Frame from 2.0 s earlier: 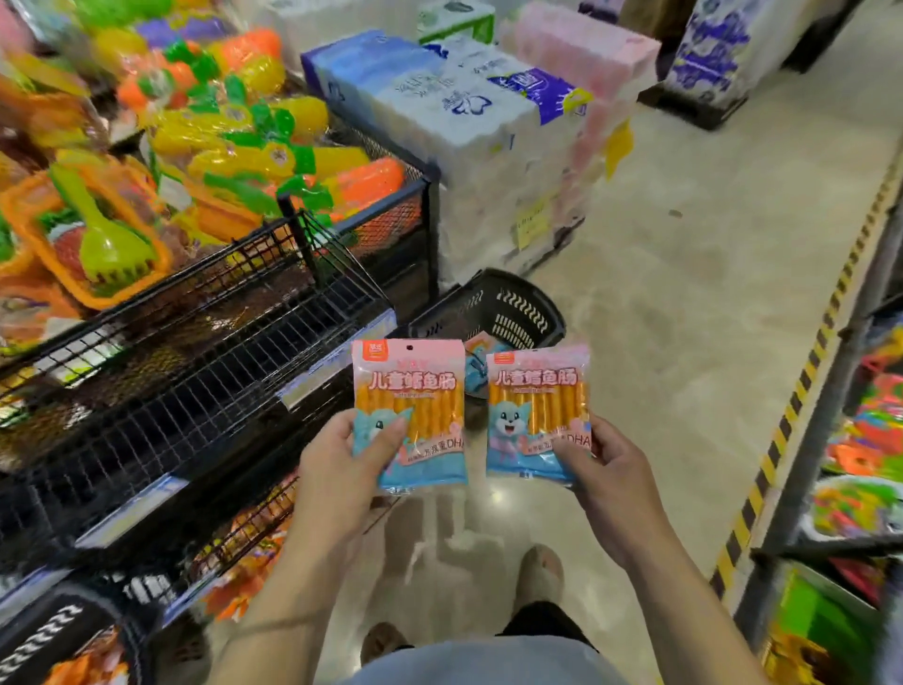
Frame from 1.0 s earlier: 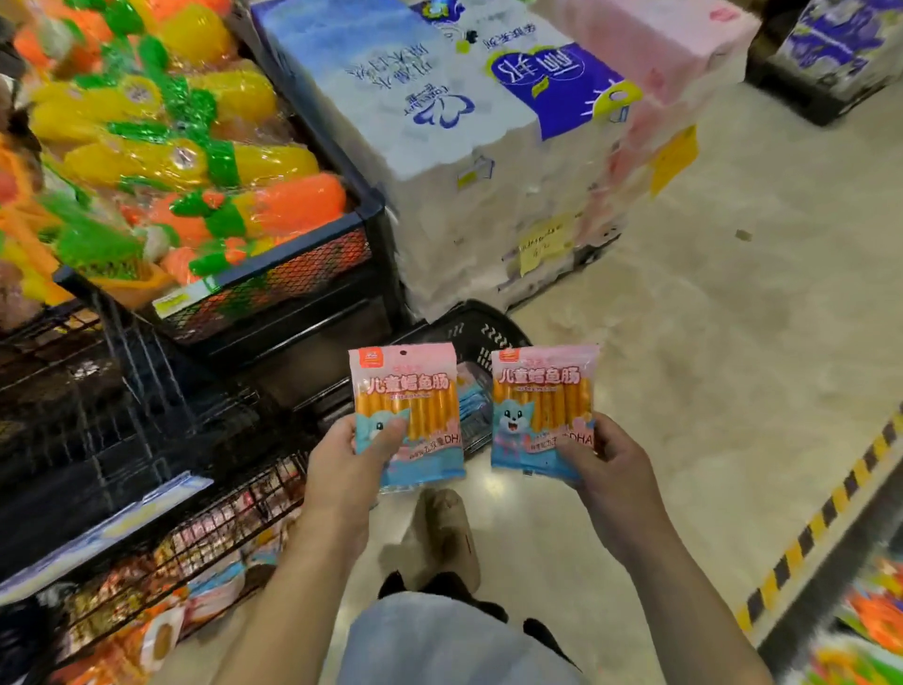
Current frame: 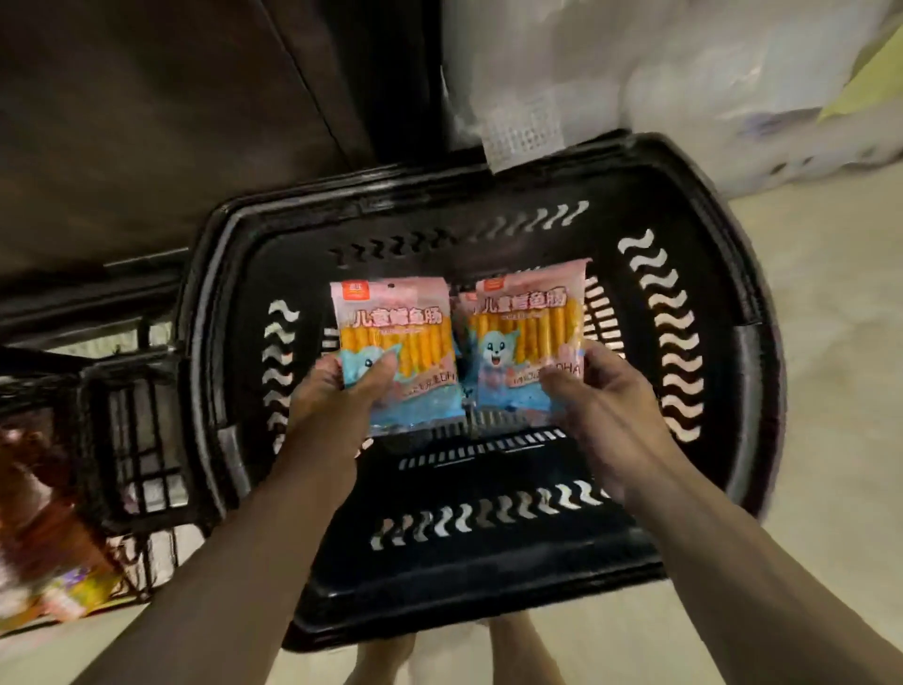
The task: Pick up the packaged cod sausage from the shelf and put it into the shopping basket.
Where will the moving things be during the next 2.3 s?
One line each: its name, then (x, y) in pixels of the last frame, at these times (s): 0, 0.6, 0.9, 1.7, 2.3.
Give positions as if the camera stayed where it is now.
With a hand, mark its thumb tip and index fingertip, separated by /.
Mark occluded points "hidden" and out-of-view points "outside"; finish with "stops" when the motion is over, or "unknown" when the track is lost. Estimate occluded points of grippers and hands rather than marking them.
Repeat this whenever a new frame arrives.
pink and blue cod sausage pack: (398, 353) (414, 338) (417, 352) stops
pink and blue cod sausage pack: (525, 342) (501, 330) stops
left hand: (395, 359)/(389, 352) (412, 341)/(393, 337) (416, 348)/(378, 341) unknown
right hand: (546, 371)/(540, 349) (514, 350)/(516, 334) (518, 355)/(545, 331) unknown

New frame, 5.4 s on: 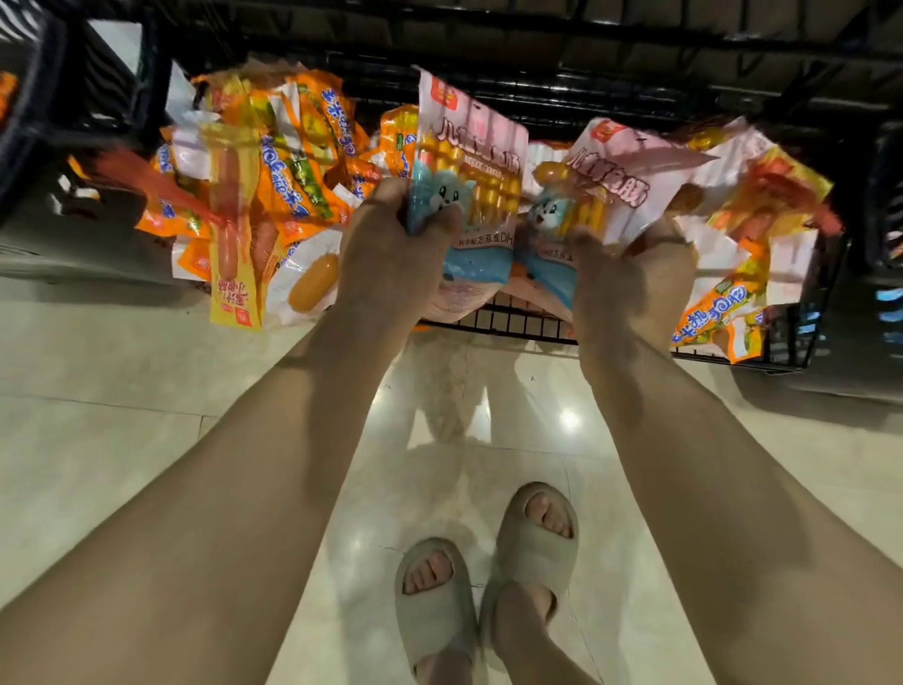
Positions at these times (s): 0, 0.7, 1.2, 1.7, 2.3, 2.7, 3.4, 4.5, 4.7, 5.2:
pink and blue cod sausage pack: (467, 184) hidden hidden hidden hidden hidden outside (893, 277) outside outside
pink and blue cod sausage pack: (600, 205) hidden hidden hidden hidden hidden outside outside outside outside

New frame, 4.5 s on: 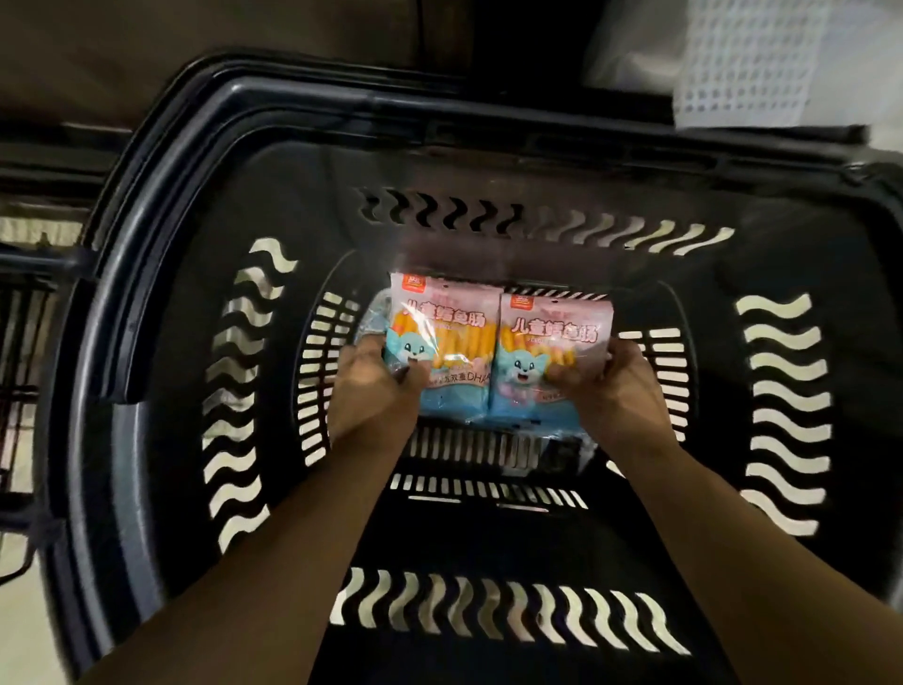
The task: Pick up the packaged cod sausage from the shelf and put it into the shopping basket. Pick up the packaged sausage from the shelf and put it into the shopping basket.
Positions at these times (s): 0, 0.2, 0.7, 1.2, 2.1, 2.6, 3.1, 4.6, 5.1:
left hand: (427, 361)/(397, 343) (425, 365)/(381, 340) outside/(197, 549) unknown
right hand: (546, 363)/(582, 349) (551, 365)/(591, 358) outside/(821, 606) unknown

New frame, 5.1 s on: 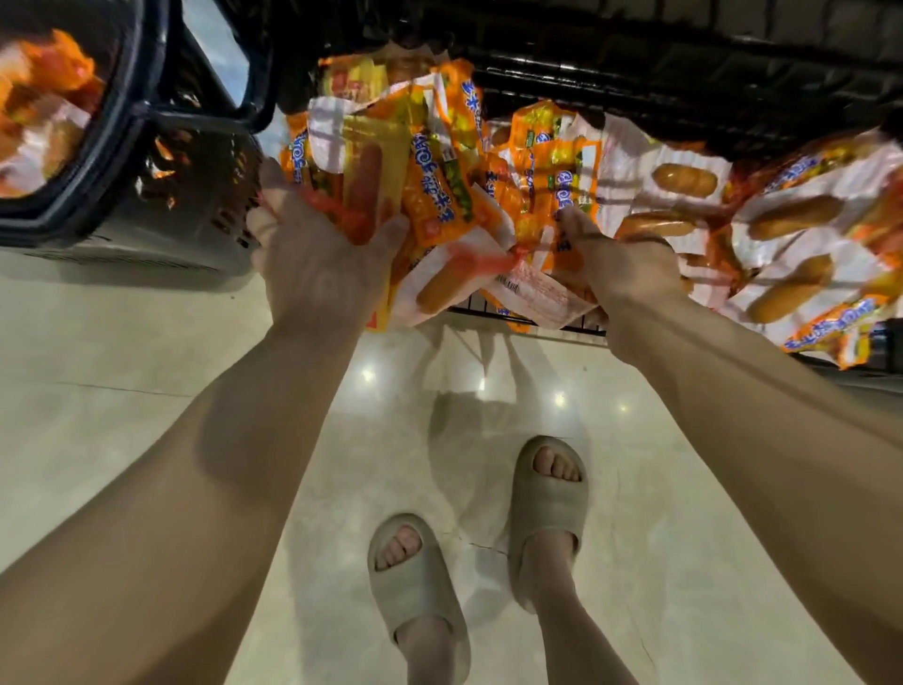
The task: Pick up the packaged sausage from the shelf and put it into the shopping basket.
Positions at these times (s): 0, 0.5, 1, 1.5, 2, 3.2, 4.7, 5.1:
net bundle of orange and yellow sausage packets: hidden (399, 200) (387, 208) (399, 201) (386, 234) hidden hidden hidden
net bundle of orange and white sausage packets: (553, 212) (568, 198) (608, 208) (682, 212) (727, 251) hidden hidden hidden
right hand: (561, 189)/(573, 241) (541, 211)/(558, 208) (589, 220)/(613, 213) (686, 217)/(729, 207) (740, 268)/(769, 239) unknown

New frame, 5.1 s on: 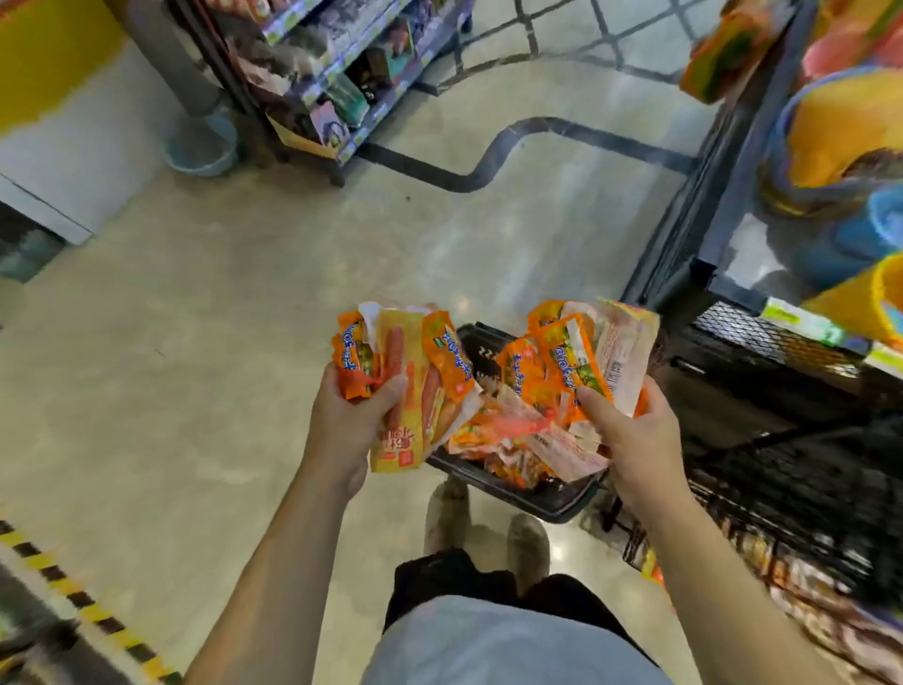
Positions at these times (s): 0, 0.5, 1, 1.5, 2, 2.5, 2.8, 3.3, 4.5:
net bundle of orange and yellow sausage packets: (405, 384) (449, 388) (469, 422) (474, 425) stops
net bundle of orange and white sausage packets: (571, 384) (547, 407) (532, 442) (538, 446) stops
left hand: (406, 380)/(376, 351) (454, 378)/(438, 358) (474, 415)/(463, 401) (474, 431)/(452, 401) (462, 417)/(451, 409) (478, 416)/(470, 393) (572, 494)/(568, 437) outside (668, 617)/(662, 579)
right hand: (582, 385)/(601, 363) (547, 408)/(565, 399) (530, 442)/(544, 436) (530, 453)/(561, 447) (535, 451)/(563, 441) (585, 489)/(634, 473) (680, 627)/(747, 609) outside (722, 663)/(750, 657)

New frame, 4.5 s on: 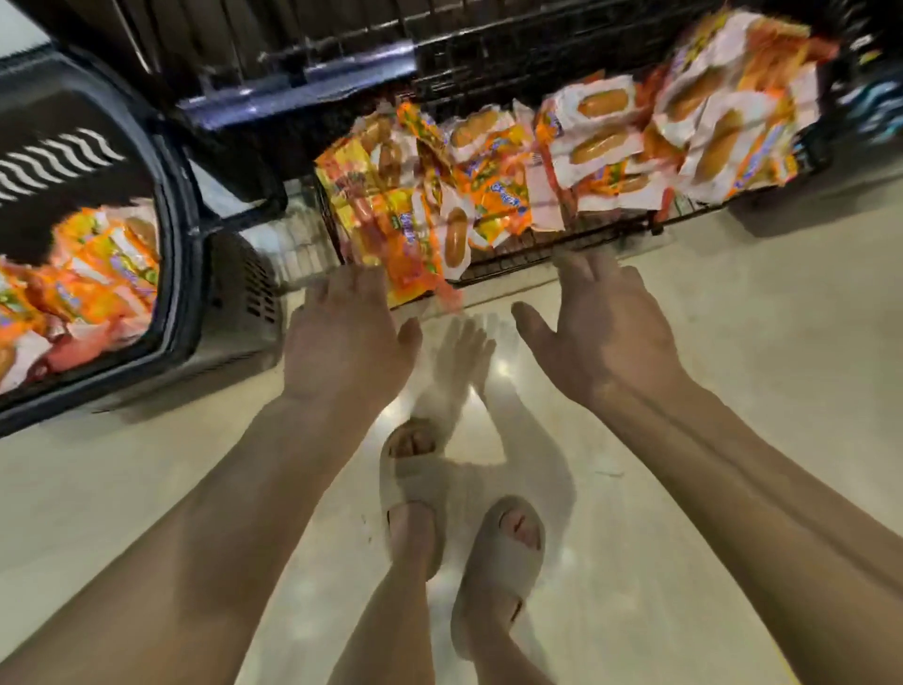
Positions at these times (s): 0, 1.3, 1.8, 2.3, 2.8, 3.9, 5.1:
net bundle of orange, white and yellow sausage packets: (395, 205) (411, 220) (412, 230) (413, 241) (395, 342) hidden hidden
net bundle of orange and white sausage packets: (501, 177) (498, 171) (499, 166) (547, 176) (646, 271) hidden hidden
left hand: (413, 318)/(372, 273) (432, 214)/(375, 205) unknown
right hand: (519, 302)/(556, 255) (476, 202)/(497, 194) (499, 206)/(527, 178) (552, 193)/(576, 165) (660, 301)/(690, 232) unknown

